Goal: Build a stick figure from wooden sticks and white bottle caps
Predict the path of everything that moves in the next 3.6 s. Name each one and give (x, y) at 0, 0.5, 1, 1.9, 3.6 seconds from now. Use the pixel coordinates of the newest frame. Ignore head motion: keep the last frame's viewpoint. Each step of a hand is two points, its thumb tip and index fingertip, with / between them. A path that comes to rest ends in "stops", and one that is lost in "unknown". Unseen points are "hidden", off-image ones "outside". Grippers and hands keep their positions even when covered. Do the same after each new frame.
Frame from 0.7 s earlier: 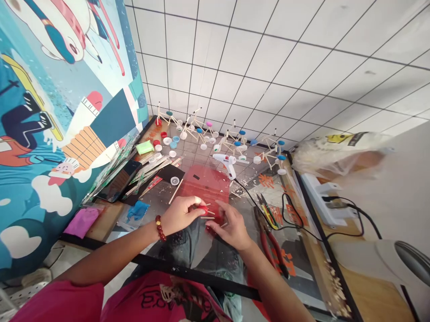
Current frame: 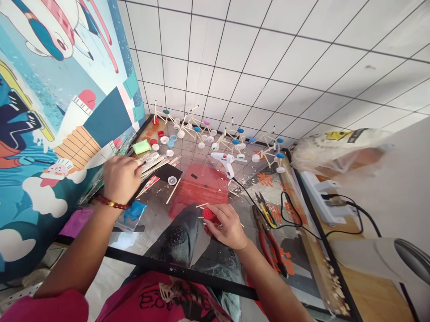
white bottle cap: (172, 180) (156, 158) (148, 153) (134, 146) hidden
left hand: (145, 169)/(148, 168) (161, 167)/(167, 160) unknown

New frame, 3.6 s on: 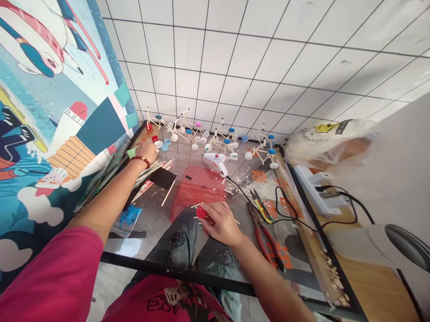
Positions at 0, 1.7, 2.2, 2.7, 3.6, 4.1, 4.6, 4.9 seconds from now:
red bottle cap: (202, 213) hidden hidden (157, 190) stops
white bottle cap: (149, 151) (149, 151) (149, 151) (149, 151) (149, 151) (150, 151) (157, 160) (162, 166)
white bottle cap: hidden hidden hidden hidden (179, 198) (182, 206) stops
white bottle cap: hidden (164, 168) (164, 167) (190, 193) (181, 188) (176, 186) stops
white bottle cap: hidden hidden hidden hidden (181, 193) (186, 194) (190, 195) (193, 195)
right hand: (201, 217)/(199, 207) (206, 174)/(208, 175) unknown

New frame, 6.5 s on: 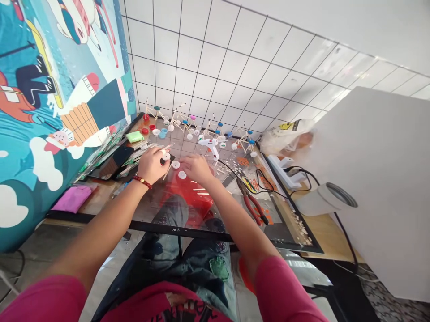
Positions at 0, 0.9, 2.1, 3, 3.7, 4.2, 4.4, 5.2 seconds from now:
white bottle cap: (165, 156) (189, 168) (185, 168) (189, 173) (187, 174) (188, 172) (187, 167) (185, 170)
left hand: (168, 161)/(170, 153) (187, 171)/(185, 165) (185, 171)/(187, 165) (187, 174)/(192, 171) (187, 177)/(189, 172) (185, 174)/(189, 172) (187, 173)/(186, 166) (188, 176)/(184, 170)
right hand: (183, 167)/(178, 164) (192, 167)/(188, 164) (187, 170)/(187, 166) (192, 174)/(187, 170) (185, 178)/(188, 173) (188, 176)/(185, 171) (187, 173)/(183, 167) (188, 174)/(182, 171)

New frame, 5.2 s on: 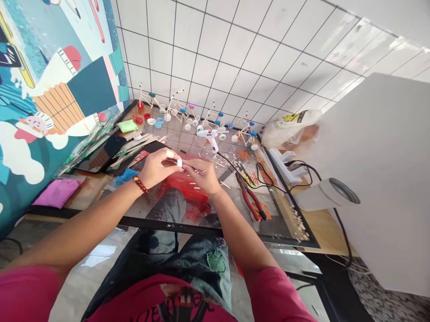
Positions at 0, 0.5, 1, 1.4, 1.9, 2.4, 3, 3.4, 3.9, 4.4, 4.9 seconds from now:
white bottle cap: (179, 163) (183, 163) (182, 159) (182, 162) (183, 161) (181, 158) (183, 160) (176, 153) (179, 156) (181, 164) (182, 160)
left hand: (184, 169)/(180, 163) (186, 166)/(185, 162) (185, 165)/(185, 157) (185, 169)/(185, 159) (184, 163)/(186, 156) (183, 162)/(183, 153) (187, 166)/(187, 156) (175, 152)/(179, 149) (178, 157)/(180, 151) (184, 165)/(184, 165) (185, 160)/(186, 155)
right hand: (184, 167)/(178, 164) (185, 167)/(184, 170) (187, 161)/(186, 164) (184, 164)/(182, 164) (199, 154)/(197, 159) (186, 164)/(184, 162) (187, 165)/(188, 167) (214, 149)/(214, 160) (175, 171)/(175, 167) (184, 168)/(178, 164) (190, 162)/(184, 159)

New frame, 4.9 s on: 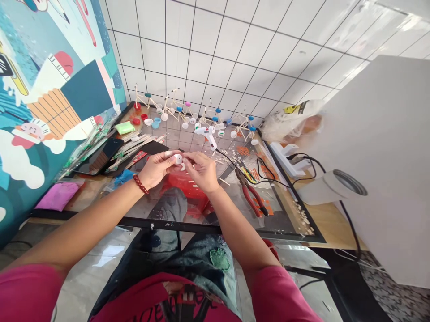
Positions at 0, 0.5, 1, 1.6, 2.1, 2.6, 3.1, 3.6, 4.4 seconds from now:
right hand: (185, 161)/(180, 158) (182, 165)/(182, 167) (180, 162)/(182, 162) (182, 158)/(180, 158) (180, 159)/(180, 161) (181, 162)/(183, 164) (181, 165)/(184, 165) (179, 170)/(180, 167) (178, 167)/(178, 165)

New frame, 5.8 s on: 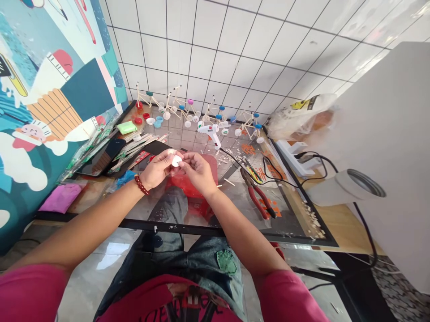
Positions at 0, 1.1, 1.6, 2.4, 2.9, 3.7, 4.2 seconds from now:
white bottle cap: (176, 161) (179, 165) (178, 166) (177, 169) (180, 169) (173, 167) hidden
left hand: (176, 155)/(181, 160) (183, 161)/(178, 167) (180, 158)/(173, 172) (182, 158)/(177, 175) (184, 161)/(178, 174) (177, 153)/(171, 168) (179, 156)/(173, 171)
right hand: (178, 162)/(181, 160) (179, 170)/(178, 165) (179, 169)/(181, 168) (181, 176)/(183, 167) (181, 172)/(187, 171) (179, 170)/(173, 165) (181, 168)/(179, 169)

